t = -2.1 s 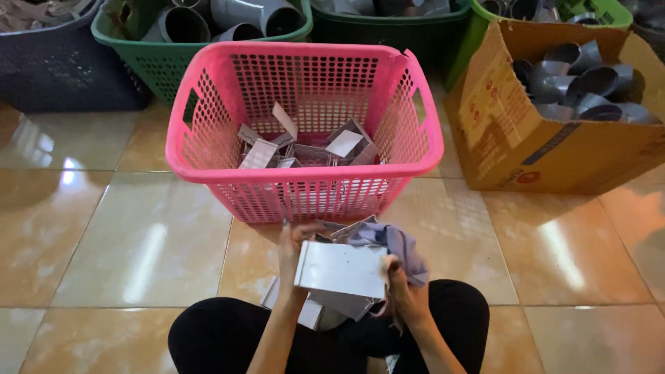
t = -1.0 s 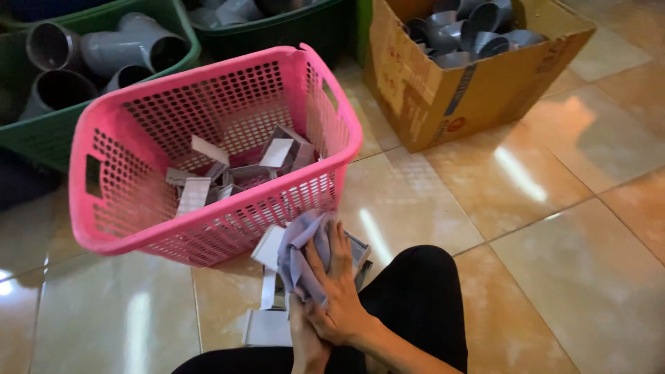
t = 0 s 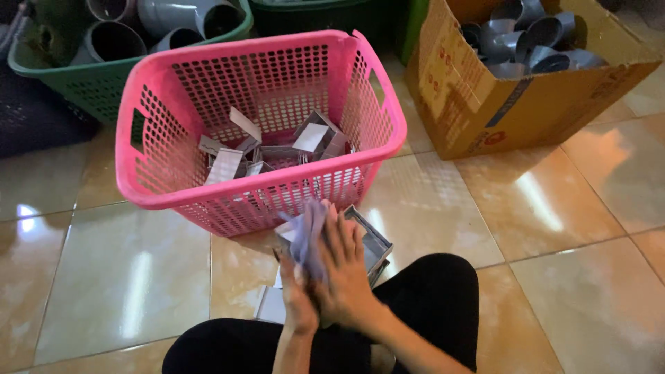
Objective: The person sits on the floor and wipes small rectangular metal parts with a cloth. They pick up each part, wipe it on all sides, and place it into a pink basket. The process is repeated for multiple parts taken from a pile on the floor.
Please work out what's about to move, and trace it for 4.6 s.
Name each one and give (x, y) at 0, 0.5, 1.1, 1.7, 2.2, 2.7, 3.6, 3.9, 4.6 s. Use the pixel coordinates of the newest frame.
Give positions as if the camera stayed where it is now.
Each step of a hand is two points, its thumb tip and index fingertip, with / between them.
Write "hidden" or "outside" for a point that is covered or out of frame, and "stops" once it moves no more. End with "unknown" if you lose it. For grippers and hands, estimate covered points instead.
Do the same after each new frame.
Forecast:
purple and pink cloth: (309, 237) (321, 244) (326, 261) (324, 224) (322, 198) (287, 232) (292, 134) (287, 108) (274, 8)
grey rectangular metal bracket: (291, 237) (291, 238) (300, 260) (299, 227) (280, 219) (261, 210) (178, 17) (238, 83) (226, 19)
left hand: (282, 261)/(306, 235) (313, 261)/(316, 244) (313, 262)/(314, 243) (304, 212)/(313, 209) (267, 171)/(301, 169) (229, 174)/(284, 186) (164, 5)/(185, 10) (220, 69)/(229, 67) outside
right hand: (311, 281)/(313, 234) (312, 314)/(315, 270) (325, 327)/(323, 279) (331, 270)/(317, 239) (315, 234)/(302, 209) (313, 268)/(281, 239) (300, 171)/(306, 165) (292, 91)/(292, 110) outside

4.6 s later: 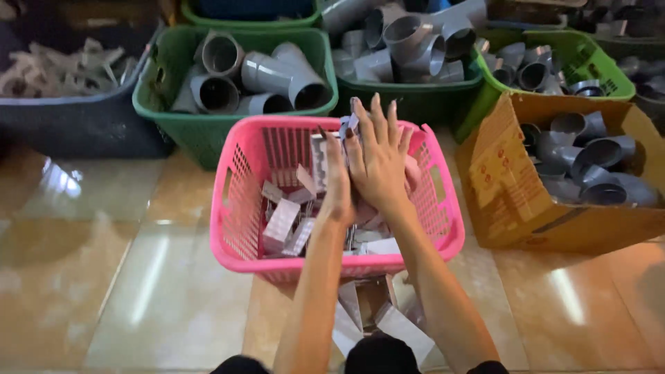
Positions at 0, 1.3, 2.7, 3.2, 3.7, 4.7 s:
purple and pink cloth: (364, 156) (356, 178) (366, 198) (376, 189) (394, 197) (360, 204)
grey rectangular metal bracket: (324, 161) (333, 172) (365, 175) (355, 186) (372, 207) (322, 186)
left hand: (321, 125)/(360, 124) (329, 151)/(353, 150) (355, 179)/(361, 173) (367, 172)/(380, 177) (373, 193)/(379, 192) (309, 164)/(316, 167)
right hand: (348, 139)/(355, 104) (366, 188)/(372, 153) (374, 184)/(380, 177) (371, 184)/(387, 155) (416, 187)/(403, 185) (374, 209)/(386, 208)

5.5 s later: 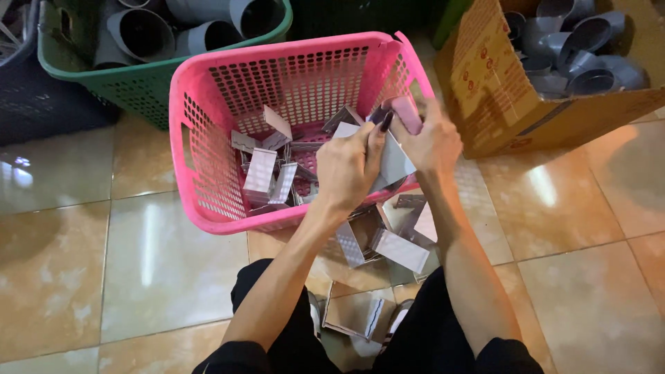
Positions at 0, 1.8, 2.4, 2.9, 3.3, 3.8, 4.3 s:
purple and pink cloth: (399, 112) (350, 150) (358, 126) (405, 61) (331, 116) (343, 127) (329, 144)
grey rectangular metal bracket: (379, 156) hidden (337, 93) (342, 116) (358, 96) (339, 120) (321, 142)
left hand: (385, 131)/(374, 152) (356, 148)/(344, 140) (301, 110)/(337, 129) (314, 86)/(345, 85) (314, 96)/(339, 91) (334, 102)/(357, 93) (301, 107)/(330, 111)
right hand: (393, 116)/(417, 107) (369, 134)/(356, 125) (358, 133)/(360, 103) (388, 98)/(417, 55) (334, 132)/(339, 104) (351, 118)/(374, 94) (335, 158)/(328, 123)

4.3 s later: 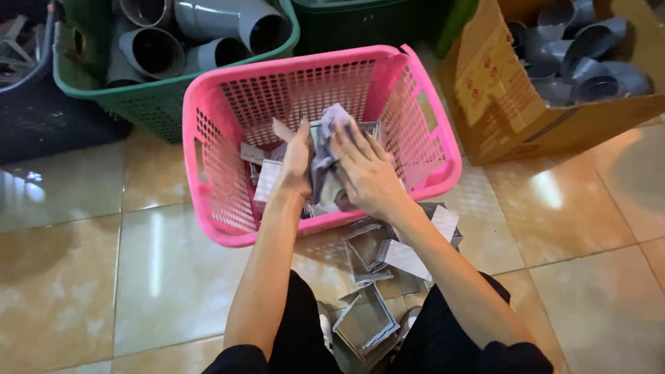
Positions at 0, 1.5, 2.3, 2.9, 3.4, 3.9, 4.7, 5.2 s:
purple and pink cloth: (332, 154) (377, 139) (355, 149) (356, 151) (374, 135) (368, 141) (351, 136) (379, 156)
grey rectangular metal bracket: (324, 151) (352, 114) (334, 111) (335, 114) (327, 116) (328, 117) (331, 118) (344, 154)
left hand: (304, 117)/(332, 120) (371, 147)/(364, 163) (343, 125)/(340, 118) (340, 139)/(343, 135) (335, 125)/(321, 108) (330, 121)/(315, 109) (302, 133)/(341, 142) (400, 187)/(383, 169)
right hand: (339, 167)/(331, 133) (387, 135)/(383, 106) (362, 128)/(365, 111) (369, 138)/(370, 120) (386, 123)/(396, 93) (376, 130)/(382, 106) (352, 148)/(358, 111) (390, 123)/(396, 133)

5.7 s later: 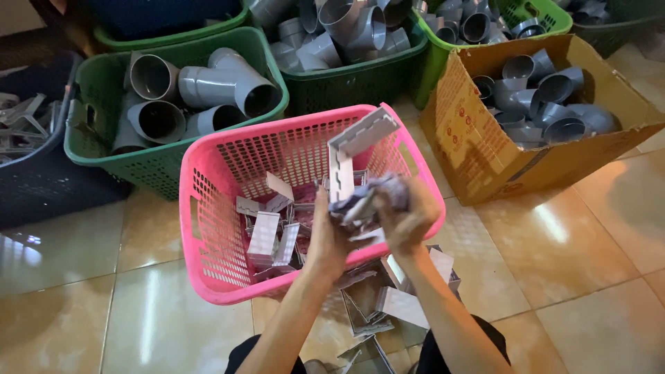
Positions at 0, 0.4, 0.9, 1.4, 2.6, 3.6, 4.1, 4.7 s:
purple and pink cloth: (369, 203) (348, 215) (398, 219) (333, 204) (336, 233) (354, 183) (344, 199) (366, 182)
grey rectangular metal bracket: (348, 156) (332, 156) (299, 154) (361, 167) (381, 182) (346, 168) (364, 180) (365, 178)
left hand: (318, 189)/(332, 196) (308, 184)/(331, 191) (279, 173)/(303, 174) (337, 184)/(348, 185) (318, 187)/(336, 190) (310, 190)/(338, 189) (333, 192)/(355, 193) (336, 189)/(362, 189)
right hand: (375, 183)/(389, 191) (364, 205)/(370, 214) (402, 219)/(434, 194) (344, 233)/(341, 195) (349, 213)/(337, 198) (368, 181)/(375, 168) (355, 209)/(355, 193) (376, 189)/(374, 176)

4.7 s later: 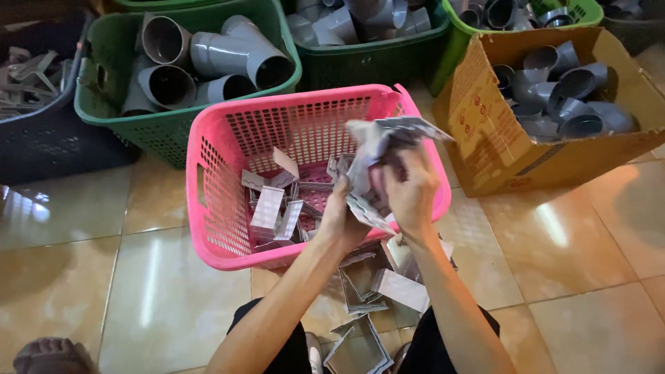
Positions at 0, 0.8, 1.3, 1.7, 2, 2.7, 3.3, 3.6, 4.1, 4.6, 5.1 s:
purple and pink cloth: (376, 164) (368, 169) (374, 150) (427, 141) (449, 174) (430, 164) (337, 195) (385, 176) (397, 174) (386, 172) (381, 176)
grey rectangular metal bracket: (374, 161) (373, 171) (382, 183) (374, 180) (355, 169) (365, 156) (316, 171) (349, 166) (379, 174) (325, 180) (346, 172)
left hand: (344, 170)/(370, 172) (332, 190)/(358, 194) (348, 192)/(372, 201) (344, 188)/(367, 201) (334, 160)/(337, 166) (352, 170)/(370, 170) (346, 169)/(351, 155) (374, 184)/(389, 193) (342, 164)/(358, 183) (278, 153)/(313, 138) (349, 179)/(364, 204)
right hand: (386, 172)/(385, 159) (370, 170)/(377, 152) (374, 161)/(382, 149) (440, 137)/(452, 136) (435, 144)/(453, 134) (408, 152)/(405, 158) (327, 198)/(332, 178) (398, 168)/(394, 181) (391, 154)/(390, 157) (393, 168)/(392, 187) (374, 177)/(376, 168)

